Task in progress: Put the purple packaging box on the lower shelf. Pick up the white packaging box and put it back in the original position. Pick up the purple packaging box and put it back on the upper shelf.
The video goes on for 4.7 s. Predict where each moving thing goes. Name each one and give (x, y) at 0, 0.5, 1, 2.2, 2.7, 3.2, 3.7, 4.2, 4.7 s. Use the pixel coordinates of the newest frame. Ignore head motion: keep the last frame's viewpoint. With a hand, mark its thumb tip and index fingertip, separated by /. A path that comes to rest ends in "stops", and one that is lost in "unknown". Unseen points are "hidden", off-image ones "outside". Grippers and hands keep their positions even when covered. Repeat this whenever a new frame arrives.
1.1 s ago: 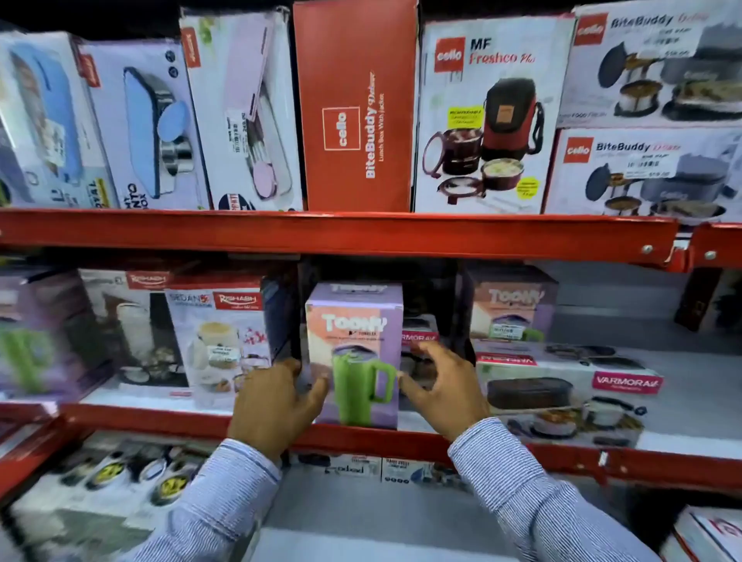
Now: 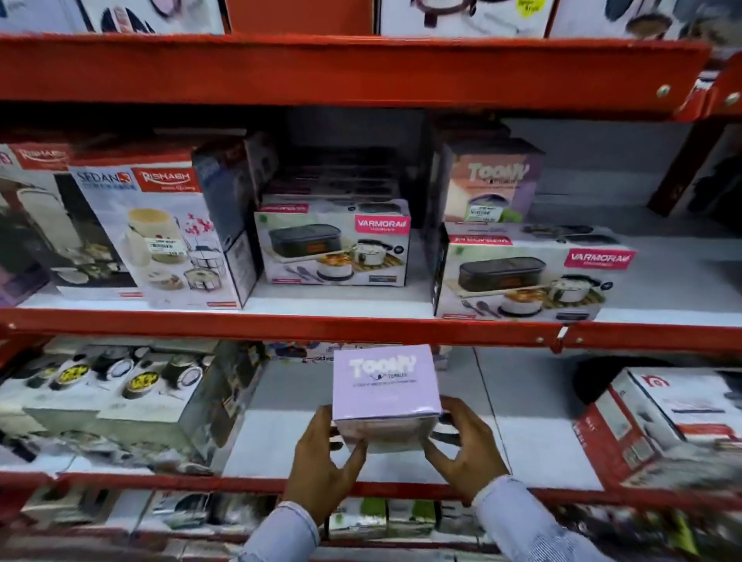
purple Toony tumbler box: (386, 400) (390, 422) (393, 417) (393, 417) (393, 417) (393, 417) (391, 422) (436, 354) (532, 230)
white Varmora lunch box carton: (533, 273) (533, 273) (533, 273) (319, 269) stops
left hand: (366, 439)/(352, 403) (344, 457)/(351, 421) (449, 306)/(423, 268) (268, 295)/(229, 266) (268, 305)/(236, 267) (267, 355)/(263, 330) (366, 452)/(362, 410) (406, 383)/(380, 337) (496, 261)/(467, 214)
right hand: (422, 439)/(425, 398) (430, 459)/(428, 421) (580, 305)/(646, 281) (389, 299)/(402, 260) (393, 296)/(409, 259) (442, 343)/(440, 312) (424, 457)/(418, 418) (488, 375)/(490, 337) (573, 255)/(584, 223)

